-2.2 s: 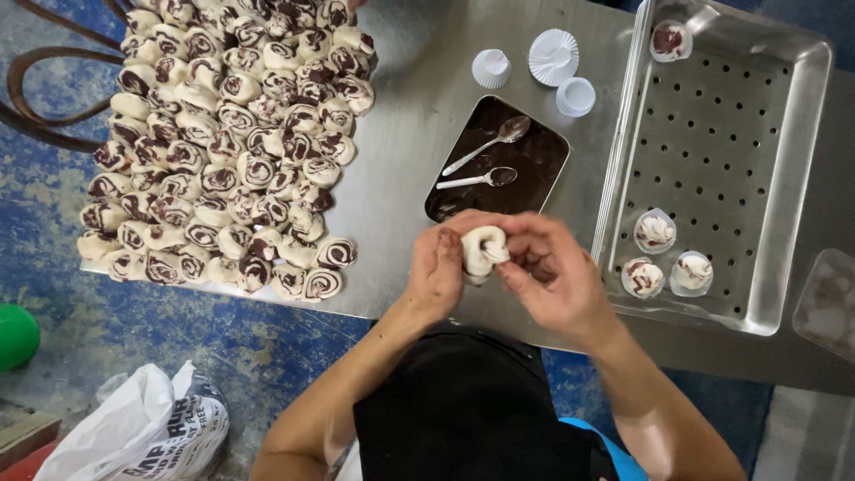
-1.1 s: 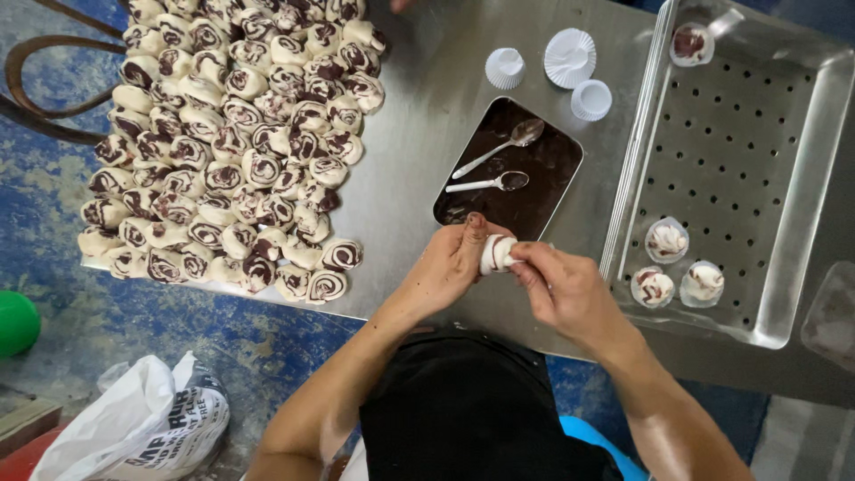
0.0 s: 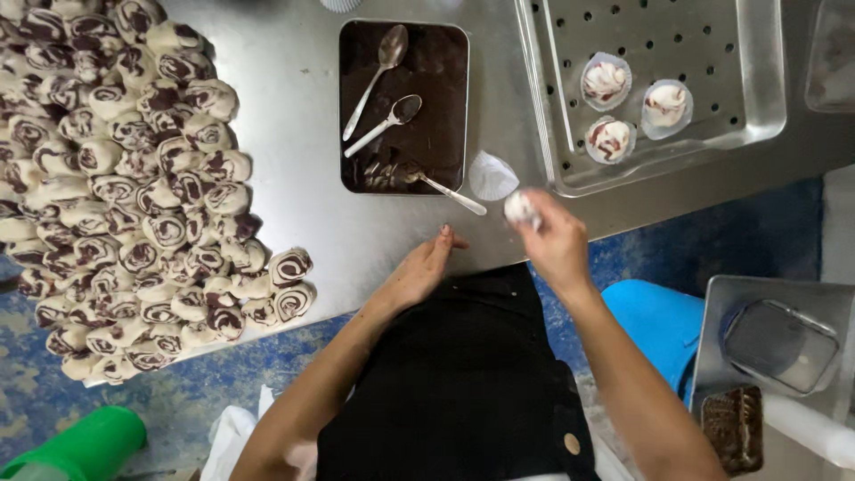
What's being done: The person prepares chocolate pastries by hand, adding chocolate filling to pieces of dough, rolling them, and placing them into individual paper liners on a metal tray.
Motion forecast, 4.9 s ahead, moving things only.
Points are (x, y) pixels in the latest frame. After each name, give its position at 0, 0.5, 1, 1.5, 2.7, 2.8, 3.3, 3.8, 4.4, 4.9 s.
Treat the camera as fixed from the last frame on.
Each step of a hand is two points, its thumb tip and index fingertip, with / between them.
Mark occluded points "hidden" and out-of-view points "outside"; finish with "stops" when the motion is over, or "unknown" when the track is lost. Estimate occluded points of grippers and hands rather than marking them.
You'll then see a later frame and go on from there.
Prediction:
marbled chocolate dough piece: (521, 208) (635, 82) (701, 111) (749, 144) stops
marbled chocolate dough piece: (290, 266) (290, 266) (290, 266) (290, 266) (490, 204) (496, 225) (476, 205) (459, 184) (441, 226) (482, 212)
metal spoon: (438, 187) (438, 187) (438, 187) (438, 187) (438, 187) (438, 187) (438, 187) (438, 187) (489, 172) (489, 176)
white paper liner: (493, 175) (628, 80) (702, 107) (748, 143) stops
left hand: (445, 231)/(461, 246) (395, 217)/(424, 230) (406, 210)/(418, 221) (438, 224)/(437, 235) (464, 149)/(507, 125) (469, 153)/(506, 130) (483, 204)/(495, 197) (457, 185)/(474, 194) (445, 222)/(446, 217) (487, 218)/(489, 201)
right hand: (515, 222)/(525, 195) (614, 111)/(647, 83) (677, 121)/(704, 107) (515, 126)/(510, 121) (478, 207)/(498, 122) (514, 180)/(505, 113) (544, 174)/(536, 148) (502, 182)/(493, 138) (514, 187)/(502, 168) (507, 189)/(501, 179)

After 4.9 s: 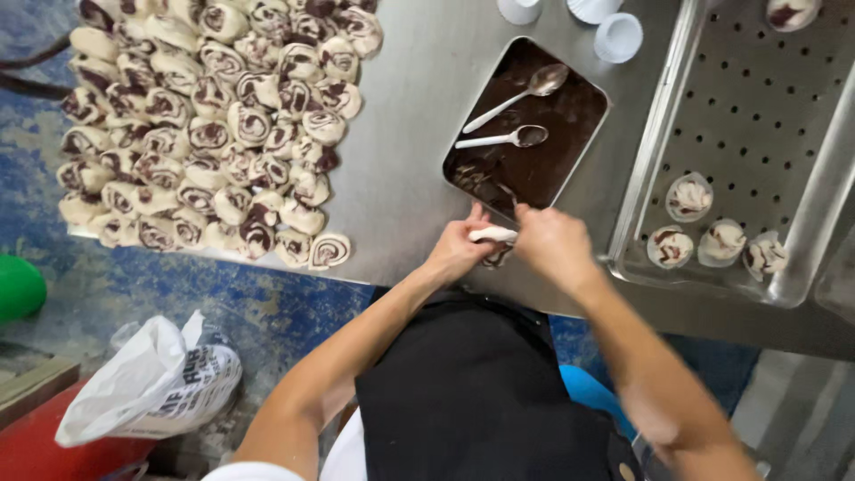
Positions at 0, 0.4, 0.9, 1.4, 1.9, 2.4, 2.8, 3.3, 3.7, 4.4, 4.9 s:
marbled chocolate dough piece: (494, 242) (498, 255) (495, 262) (477, 204) (474, 199) (466, 217) (472, 224) (482, 227) (494, 228) (502, 228) (507, 236)
metal spoon: (513, 200) (526, 213) (516, 217) (508, 238) (518, 241) (512, 232) (546, 226) (549, 230) (557, 237) (558, 248) (557, 238)
left hand: (498, 247)/(505, 231) (504, 261)/(513, 254) (500, 267)/(506, 259) (502, 228)/(472, 180) (487, 205)/(476, 176) (471, 211)/(473, 194) (466, 209)/(474, 202) (483, 234)/(485, 207) (496, 235)/(496, 206) (509, 236)/(508, 203) (512, 241)/(516, 214)
right hand: (526, 227)/(524, 214) (554, 225)/(538, 214) (540, 229)/(526, 217) (536, 255)/(515, 240) (547, 270)/(532, 250) (542, 279)/(535, 248) (564, 263)/(562, 235) (570, 266)/(563, 239) (577, 274)/(573, 247) (573, 271)/(569, 247) (538, 252)/(536, 240)

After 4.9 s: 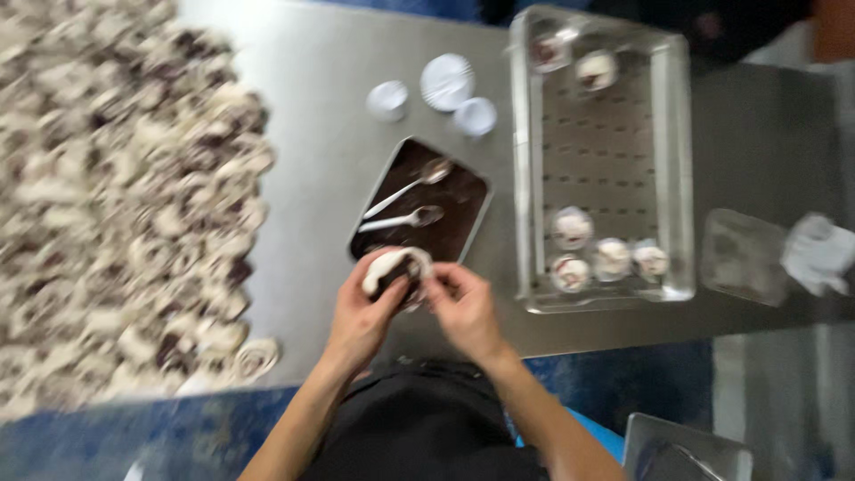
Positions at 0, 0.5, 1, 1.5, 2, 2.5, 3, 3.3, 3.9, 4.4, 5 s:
marbled chocolate dough piece: (398, 275) (418, 293) (418, 297) (414, 266) (402, 271) (407, 282) (393, 284) (404, 293) (404, 284) (414, 239) (445, 253)
metal spoon: (434, 239) (414, 199) (389, 150) stops
left hand: (402, 279)/(400, 253) (432, 293)/(434, 264) (437, 299)/(448, 273) (398, 269)/(413, 231) (411, 263)/(420, 232) (410, 260)/(407, 215) (392, 263)/(433, 242) (395, 259)/(448, 238) (396, 238)/(448, 228) (364, 217)/(412, 223) (360, 237)/(390, 253)
right hand: (430, 282)/(426, 271) (445, 297)/(448, 279) (448, 298)/(447, 276) (444, 273)/(449, 261) (432, 276)/(434, 250) (434, 280)/(434, 256) (449, 276)/(446, 253) (452, 275)/(450, 255) (442, 270)/(440, 254) (416, 250)/(417, 239) (402, 271)/(400, 259)

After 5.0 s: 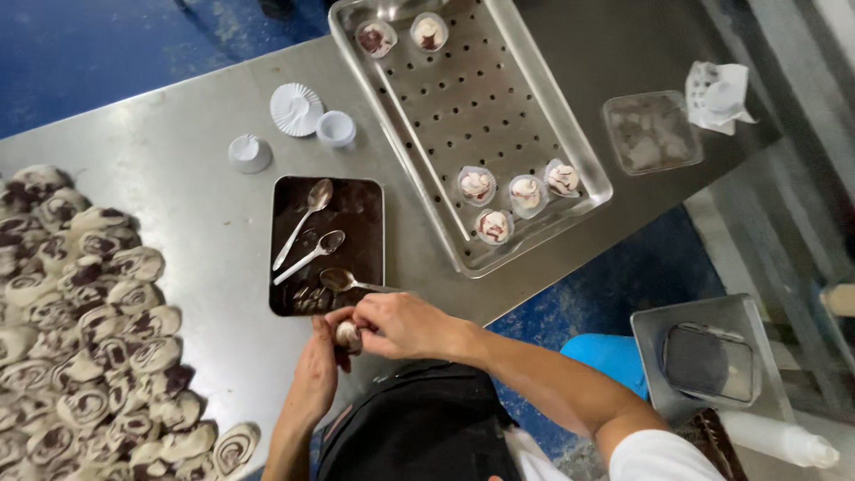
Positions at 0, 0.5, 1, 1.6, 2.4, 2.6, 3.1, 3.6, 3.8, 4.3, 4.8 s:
marbled chocolate dough piece: (347, 334) (342, 293) (338, 258) (278, 140) (231, 275) (214, 277) (348, 275) (434, 202) stops
marbled chocolate dough piece: (236, 446) (236, 446) (236, 446) (236, 446) (236, 446) (236, 446) (236, 446) (236, 446) (236, 446) (236, 446) (207, 363)
metal tin of chocolate filling: (327, 246) (327, 246) (327, 246) (327, 246) (327, 246) (327, 246) (327, 246) (346, 145) (383, 131) (299, 153) (299, 153)
white paper liner: (248, 154) (248, 154) (248, 154) (267, 142) (228, 283) (227, 279) (358, 286) (456, 218) stops
left hand: (311, 317)/(356, 315) (346, 267)/(366, 256) (295, 266)/(328, 253) (328, 323)/(331, 325) (216, 277)/(261, 252) (214, 283)/(256, 259) (238, 274)/(247, 268) (312, 204)/(309, 202) (343, 185)/(342, 188) (324, 237)/(328, 231) (243, 405)/(251, 384)
right hand: (363, 334)/(360, 321) (384, 305)/(365, 271) (377, 268)/(371, 235) (294, 145)/(289, 134) (292, 262)/(287, 252) (272, 280)/(264, 256) (378, 282)/(379, 257) (446, 190)/(452, 174) (453, 126)/(445, 142) (353, 103)/(352, 107) (252, 324)/(249, 321)

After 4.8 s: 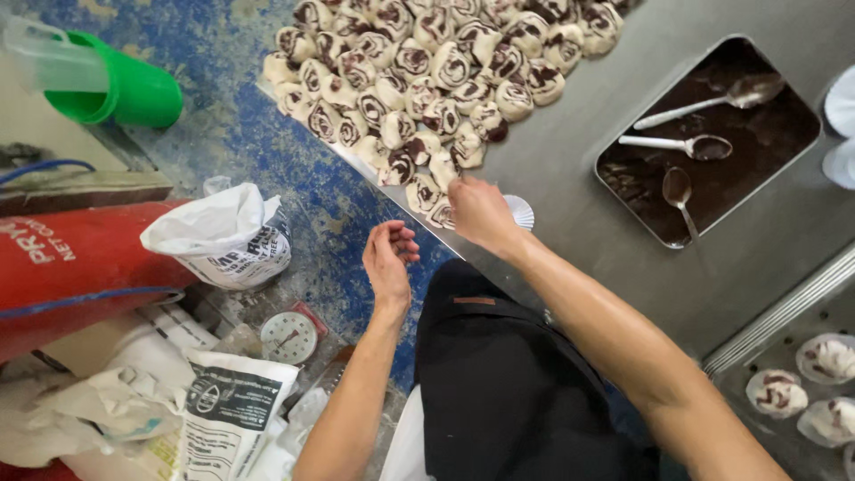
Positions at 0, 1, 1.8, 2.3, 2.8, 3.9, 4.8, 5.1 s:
marbled chocolate dough piece: (445, 214) (573, 282) (688, 372) (803, 400) (777, 390) (616, 320) (631, 297) (633, 305)
metal spoon: (684, 208) (684, 208) (684, 208) (684, 208) (684, 208) (680, 305) (672, 313) (663, 313)
left hand: (382, 228)/(401, 226) (507, 175)/(589, 154) (628, 230)/(689, 257) (659, 290)/(696, 330) (659, 291)/(685, 309) (576, 296)/(584, 299) (615, 305)/(618, 298) (615, 306)/(617, 306)
right hand: (457, 205)/(458, 200) (564, 233)/(581, 199) (649, 363)/(668, 350) (671, 392)/(710, 363) (695, 374)/(717, 362) (681, 326)/(695, 330) (688, 330)/(678, 319) (650, 356)/(660, 337)

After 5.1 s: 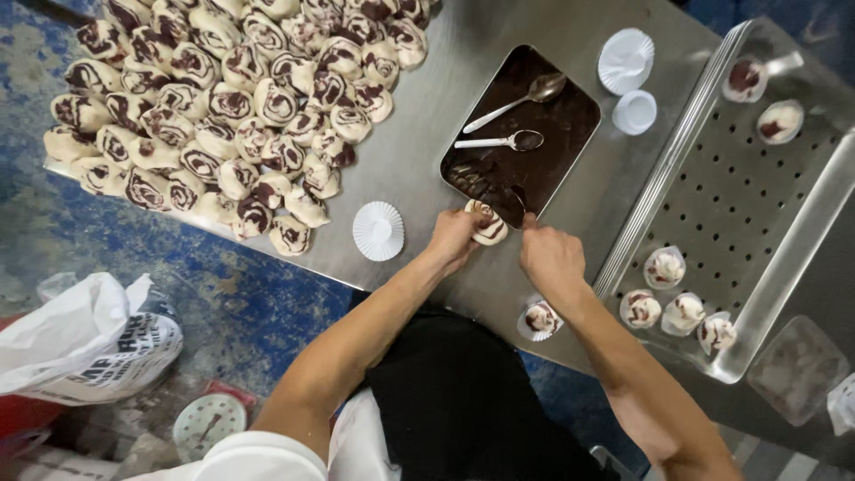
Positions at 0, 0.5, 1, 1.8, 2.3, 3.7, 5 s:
marbled chocolate dough piece: (486, 222) (479, 225) (492, 194) (453, 171) (455, 183) (344, 376) hidden
metal spoon: (521, 202) (521, 212) (515, 207) (512, 180) (511, 190) (409, 275) hidden
left hand: (486, 216)/(489, 213) (480, 220)/(485, 218) (478, 183)/(493, 179) (461, 172)/(457, 147) (454, 182)/(459, 161) (350, 418)/(344, 389) outside
right hand: (533, 244)/(533, 220) (544, 226)/(537, 219) (530, 245)/(526, 215) (516, 232)/(516, 188) (520, 224)/(513, 201) (370, 344)/(363, 327) outside

